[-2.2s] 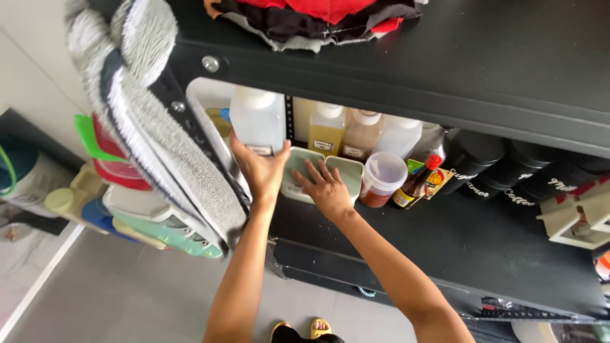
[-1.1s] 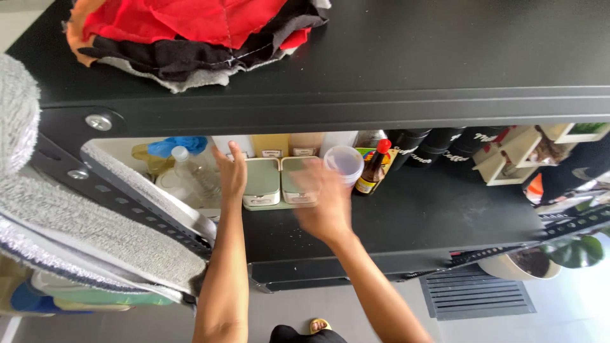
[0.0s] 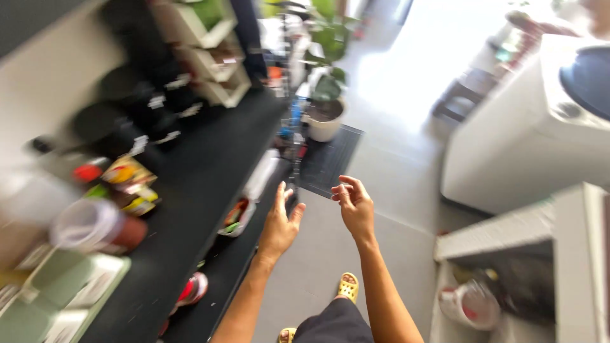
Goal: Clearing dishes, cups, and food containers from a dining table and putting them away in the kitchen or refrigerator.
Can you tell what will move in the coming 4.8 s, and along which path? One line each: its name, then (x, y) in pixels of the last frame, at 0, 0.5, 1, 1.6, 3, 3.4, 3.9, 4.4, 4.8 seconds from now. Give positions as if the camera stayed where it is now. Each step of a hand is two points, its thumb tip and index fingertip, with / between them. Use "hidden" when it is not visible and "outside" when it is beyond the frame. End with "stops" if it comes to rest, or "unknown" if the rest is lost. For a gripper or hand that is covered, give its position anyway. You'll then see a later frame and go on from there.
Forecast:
left hand: (304, 205)/(280, 181) (452, 237)/(435, 208) outside/(604, 258) outside outside outside outside (491, 134)/(468, 127) (436, 89)/(428, 87)
right hand: (341, 186)/(339, 178) (500, 253)/(498, 242) outside outside outside outside outside (581, 102)/(571, 101) (514, 68)/(507, 67)

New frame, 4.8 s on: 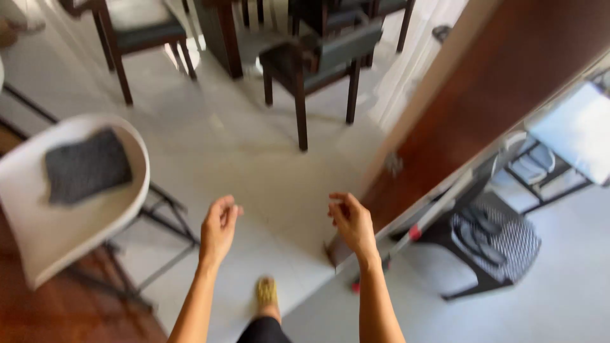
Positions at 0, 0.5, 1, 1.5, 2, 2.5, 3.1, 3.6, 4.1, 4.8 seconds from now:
cream plate with brown rim: hidden outside outside outside outside outside (277, 15) outside outside (357, 12)
bunch of steel spoons and forks: hidden outside outside outside outside outside (281, 13) outside outside (357, 17)
left hand: (234, 208)/(231, 199) (348, 107)/(351, 119) (333, 61)/(336, 69) (299, 25)/(294, 28) (268, 6)/(262, 15) (259, 13)/(255, 28) (256, 37)/(264, 51) (248, 7)/(260, 24) outside/(303, 4) (376, 16)/(380, 43)
right hand: (331, 209)/(330, 201) (407, 121)/(405, 119) (397, 57)/(395, 57) (357, 20)/(355, 21) (320, 0)/(318, 6) (296, 10)/(296, 13) (297, 37)/(298, 41) (302, 21)/(302, 25) (337, 23)/(336, 25) (368, 79)/(367, 83)

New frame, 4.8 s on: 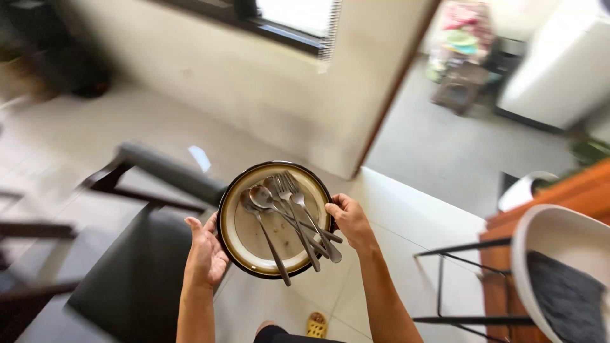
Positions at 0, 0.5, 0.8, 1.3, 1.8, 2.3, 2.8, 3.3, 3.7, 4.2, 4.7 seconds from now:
cream plate with brown rim: (275, 220) (521, 211) outside outside outside outside outside outside outside outside outside
bunch of steel spoons and forks: (289, 217) (534, 218) outside outside outside outside outside outside outside outside outside
left hand: (186, 218)/(225, 209) (436, 151)/(450, 171) (556, 154)/(565, 181) outside outside outside outside outside outside outside outside
right hand: (327, 203)/(325, 205) (554, 249)/(543, 247) outside outside outside outside outside outside outside outside outside

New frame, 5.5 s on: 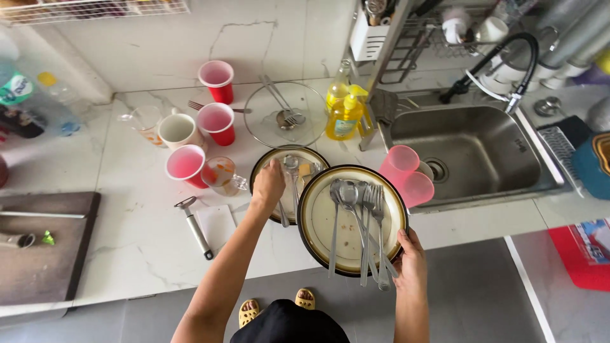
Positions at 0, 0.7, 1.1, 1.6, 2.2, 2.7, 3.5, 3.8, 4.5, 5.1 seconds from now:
cream plate with brown rim: (353, 221) (312, 146) (264, 130) (211, 119) (242, 111) (372, 99) (434, 152) (446, 147) (404, 163) (343, 124)
bunch of steel spoons and forks: (360, 224) (325, 157) (284, 140) (237, 137) (259, 135) (378, 135) (427, 178) (436, 175) (403, 186) (349, 137)
small clear plastic scrap: hidden (234, 122) (121, 133) hidden hidden hidden hidden hidden hidden hidden
bunch of spoons with orange brush: (297, 179) (297, 179) (297, 179) (297, 179) (297, 179) (324, 165) (366, 143) (372, 141) (350, 140) (320, 132)
left hand: (280, 169)/(275, 168) (222, 125)/(224, 122) (117, 140)/(116, 140) (56, 119)/(24, 114) (213, 124)/(229, 138) (319, 157)/(329, 156) (351, 167)/(334, 145) (375, 174)/(366, 141) (345, 163)/(340, 154) (322, 165)/(312, 150)
right hand: (403, 232)/(399, 223) (373, 155)/(367, 151) (336, 138)/(330, 139) (294, 148)/(290, 146) (310, 160)/(307, 156) (417, 194)/(420, 187) (444, 230)/(444, 226) (452, 234)/(453, 230) (430, 231)/(430, 227) (376, 153)/(374, 151)

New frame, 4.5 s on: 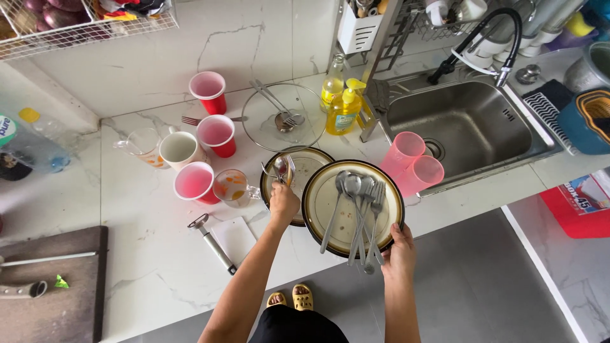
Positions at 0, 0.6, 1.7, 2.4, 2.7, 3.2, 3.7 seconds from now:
cream plate with brown rim: (353, 209) (270, 187) (232, 154) stops
bunch of steel spoons and forks: (358, 213) (282, 185) (255, 167) stops
bunch of spoons with orange brush: (282, 174) (249, 188) (238, 173) stops
glass pot lid: (284, 117) (284, 117) (204, 136) (185, 148) (182, 146) (178, 114) (178, 114)
glass mug with orange print: (233, 188) (233, 188) (233, 188) (233, 188) (233, 188) (175, 185) (181, 163)
left hand: (289, 193)/(279, 187) (269, 212)/(251, 202) (243, 201)/(211, 194) (231, 187)/(213, 184) (231, 187)/(214, 184) (215, 206)/(186, 200) (206, 188)/(200, 180)
right hand: (397, 224)/(395, 218) (312, 173)/(309, 171) (240, 136)/(245, 141) (221, 141)/(219, 140) (216, 134)/(218, 138) (206, 124)/(205, 119) (196, 150)/(196, 149)

